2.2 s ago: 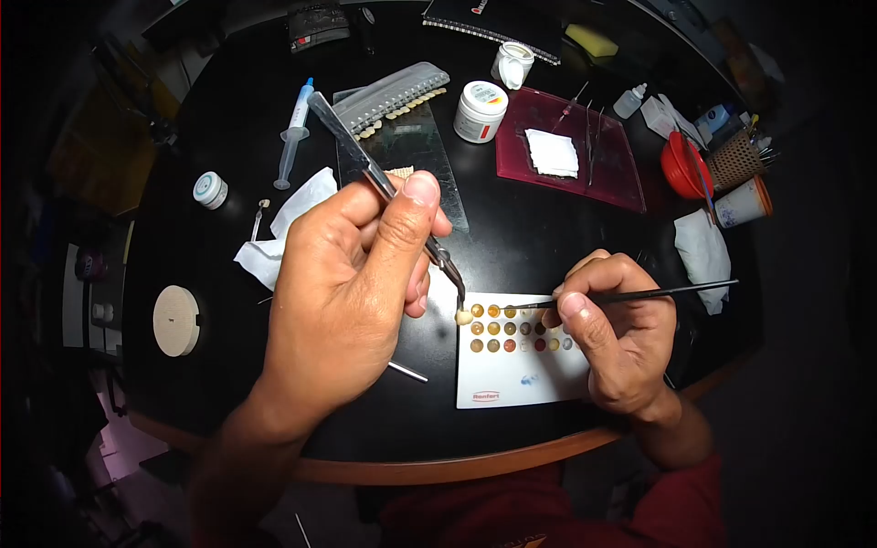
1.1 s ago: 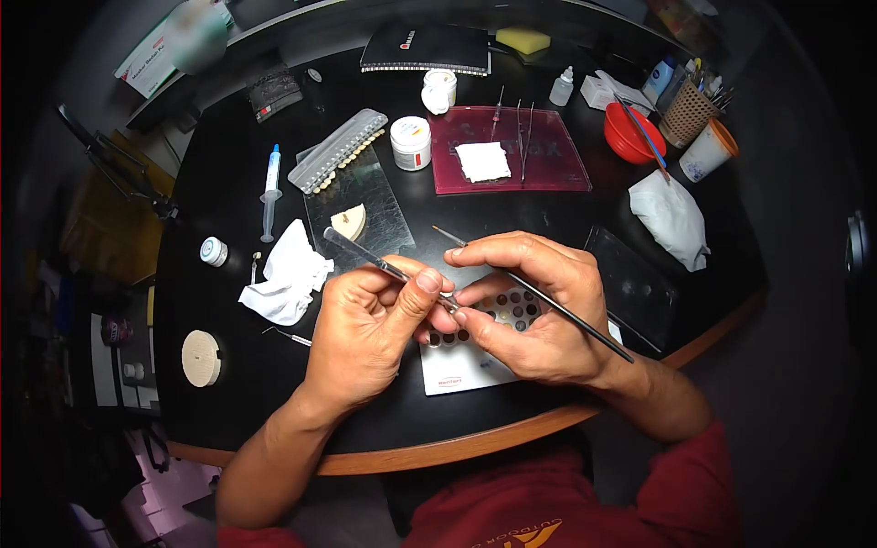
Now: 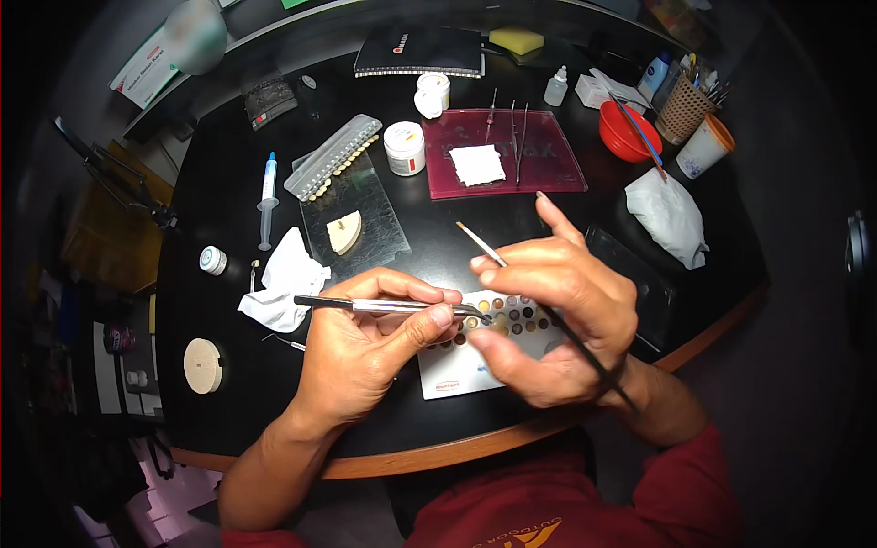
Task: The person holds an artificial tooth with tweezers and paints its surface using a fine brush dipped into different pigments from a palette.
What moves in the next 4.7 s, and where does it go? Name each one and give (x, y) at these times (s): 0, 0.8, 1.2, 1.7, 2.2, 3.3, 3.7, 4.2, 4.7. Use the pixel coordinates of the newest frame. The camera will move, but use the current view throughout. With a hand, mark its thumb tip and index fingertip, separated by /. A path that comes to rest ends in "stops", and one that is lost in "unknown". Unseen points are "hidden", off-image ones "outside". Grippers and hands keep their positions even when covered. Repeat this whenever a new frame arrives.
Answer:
curved metal tweezers: (395, 307) (357, 290) (373, 297) stops
artificial tooth: (499, 330) (461, 301) (473, 328) (468, 328) (467, 327) (468, 327) stops
fine black-handled brush: (548, 312) (574, 352) (576, 359) (572, 369) (571, 374) (572, 376) (566, 373) (482, 380) (561, 370)
left hand: (441, 313)/(440, 296) (416, 292)/(403, 283) (433, 305)/(423, 286) (436, 303)/(423, 281) (436, 305)/(422, 288) (437, 310)/(424, 289) (436, 305)/(423, 288) (439, 311)/(429, 288) (435, 303)/(425, 286)
right hand: (486, 334)/(491, 282) (521, 336)/(543, 329) (525, 342)/(537, 337) (519, 349)/(539, 345) (517, 348)/(535, 347) (506, 345)/(533, 350) (511, 351)/(526, 348) (464, 394)/(462, 383) (500, 354)/(518, 343)

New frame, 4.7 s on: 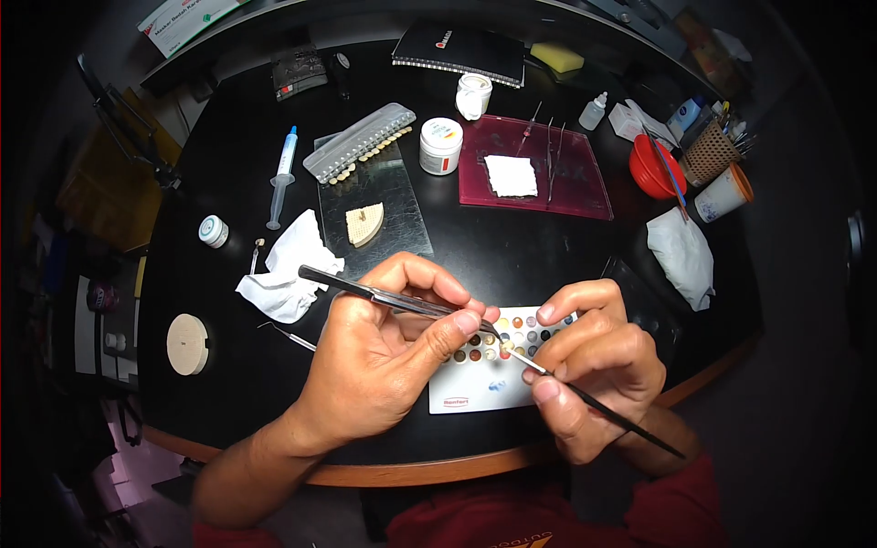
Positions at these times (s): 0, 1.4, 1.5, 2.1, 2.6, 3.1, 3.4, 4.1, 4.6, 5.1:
curved metal tweezers: (403, 301) (385, 300) (386, 301) (385, 299) (383, 309) (383, 306) stops
artificial tooth: (507, 348) (507, 333) stops
fine black-handled brush: (595, 403) (582, 410) stops
left hand: (469, 318)/(459, 298) (460, 311)/(440, 291) (460, 312)/(439, 293) (459, 311)/(442, 292) (466, 322)/(443, 300) unknown

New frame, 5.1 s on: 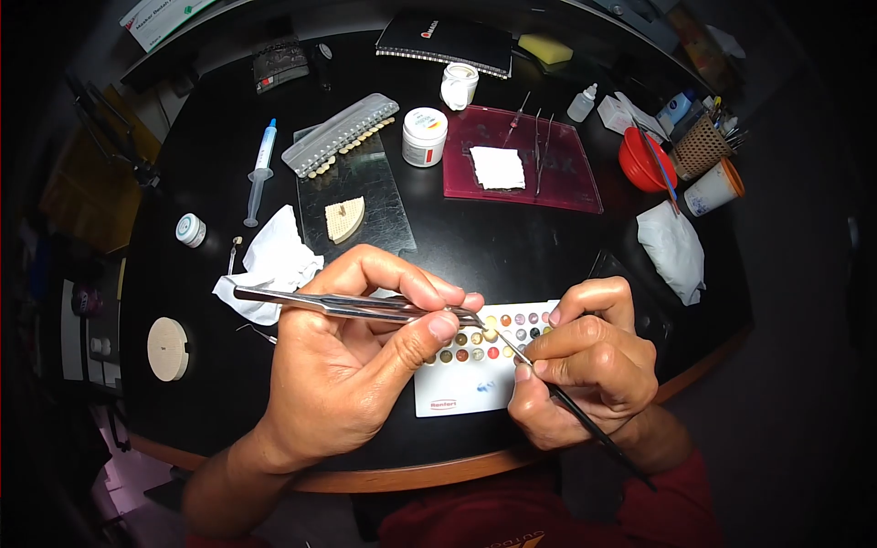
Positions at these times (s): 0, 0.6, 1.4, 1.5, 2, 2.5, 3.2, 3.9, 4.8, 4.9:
curved metal tweezers: (364, 304) (363, 305) (364, 289) (363, 289) (363, 288) (342, 260) (330, 253) (330, 257) (381, 293) (385, 294)
artificial tooth: (491, 336) (491, 334) (486, 332) (485, 333) (485, 332) (458, 308) (452, 298) (455, 309) (491, 333) (491, 331)
fine black-handled brush: (575, 410) (571, 415) (582, 396) (582, 396) (583, 398) (789, 245) hidden hidden (678, 378) (649, 388)
right hand: (526, 365)/(547, 374) (519, 369)/(540, 382) (527, 360)/(554, 369) (525, 360)/(553, 369) (527, 355)/(555, 365) (825, 233)/(771, 164) unknown

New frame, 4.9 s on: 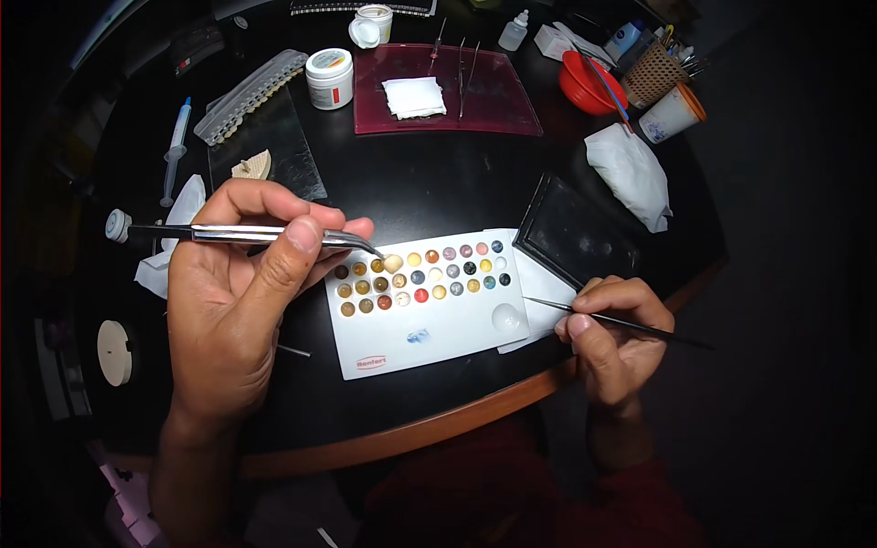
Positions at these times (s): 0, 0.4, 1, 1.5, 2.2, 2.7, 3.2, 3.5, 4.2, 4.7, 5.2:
curved metal tweezers: (258, 234) (256, 247) (243, 238) (163, 211) (143, 215) (149, 213) (145, 217) (154, 216) (171, 213) (172, 227) (213, 245)
artificial tooth: (392, 263) (397, 275) (385, 265) (298, 221) (244, 245) (255, 248) (245, 249) (258, 249) (284, 248) (307, 241) (352, 270)
fine black-handled brush: (619, 322) (607, 319) (607, 316) (527, 249) (435, 200) (431, 203) (427, 205) (428, 204) (491, 187) (502, 326) (525, 370)
left hand: (294, 215)/(302, 213) (288, 230)/(294, 221) (282, 219)/(295, 210) (206, 181)/(222, 169) (195, 203)/(202, 178) stops
right hand: (585, 315)/(584, 302) (563, 314)/(553, 318) (558, 313)/(551, 321) (462, 260)/(463, 261) (383, 244)/(384, 256) (379, 250)/(378, 259) (375, 252)/(377, 263) (372, 255)/(375, 265) (415, 223)/(404, 224) (418, 294)/(432, 285) (424, 322)/(469, 323)

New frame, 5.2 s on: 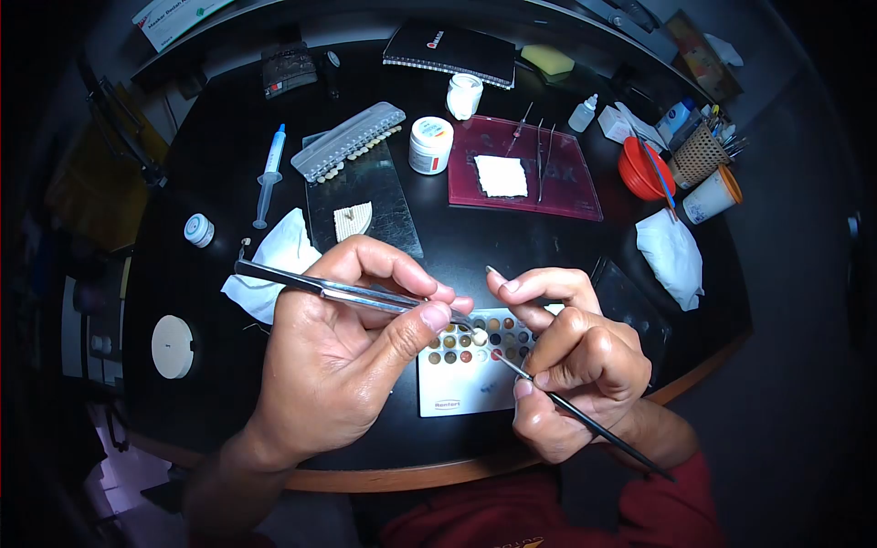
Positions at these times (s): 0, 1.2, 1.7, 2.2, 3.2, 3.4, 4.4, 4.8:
curved metal tweezers: (359, 295) (360, 318) (358, 318) (359, 312) (363, 298) (363, 299) (366, 296) (358, 295)
artificial tooth: (480, 336) (477, 347) (476, 348) (480, 349) (487, 350) (485, 350) (485, 353) (487, 343)
fine black-handled brush: (584, 416) (579, 411) (574, 413) (575, 414) (581, 417) (577, 418) (598, 393) (592, 404)
left hand: (439, 308)/(420, 284) (456, 338)/(438, 302) (458, 339)/(438, 304) unknown
right hand: (515, 377)/(550, 381) (512, 371)/(544, 381) (510, 374)/(541, 383) (507, 373)/(541, 383) (519, 373)/(554, 387) (517, 374)/(553, 385) (533, 367)/(558, 372) (535, 371)/(564, 374)

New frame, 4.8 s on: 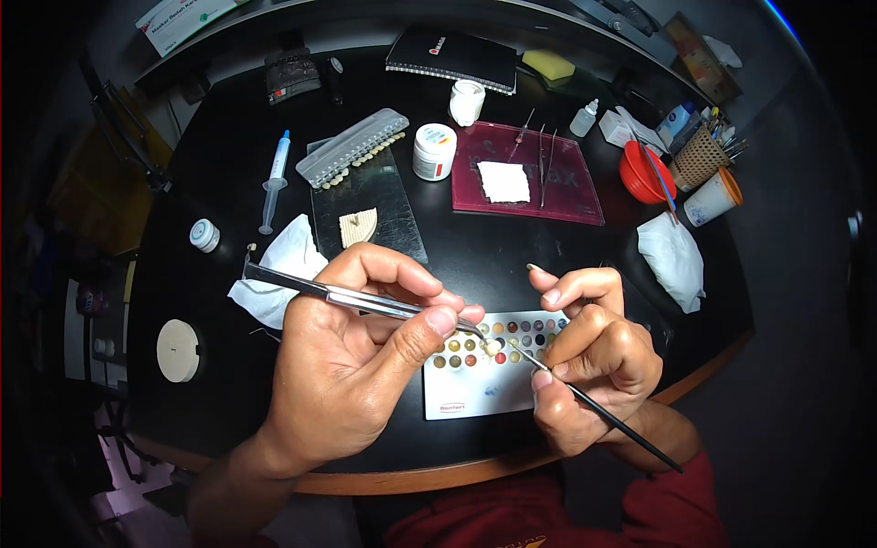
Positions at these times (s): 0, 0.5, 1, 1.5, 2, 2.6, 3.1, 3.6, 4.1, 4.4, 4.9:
fine black-handled brush: (595, 406) (587, 408) (586, 407) (584, 411) (595, 407) (585, 389) (516, 416) (607, 392) (596, 398) (599, 400) (558, 435)
left hand: (440, 312)/(429, 286) (437, 312)/(423, 284) (433, 303)/(422, 278) (433, 301)/(422, 277) (423, 292)/(420, 268) (418, 287)/(412, 252) (448, 318)/(432, 280) (417, 285)/(412, 259) (418, 288)/(414, 258) (419, 290)/(415, 259) (451, 321)/(435, 283)
right hand: (539, 374)/(567, 376) (525, 377)/(557, 380) (526, 374)/(560, 380) (524, 377)/(559, 384) (537, 375)/(572, 378) (528, 358)/(557, 355) (478, 413)/(470, 405) (548, 374)/(575, 372) (544, 370)/(568, 381) (551, 378)/(576, 387) (493, 415)/(512, 420)

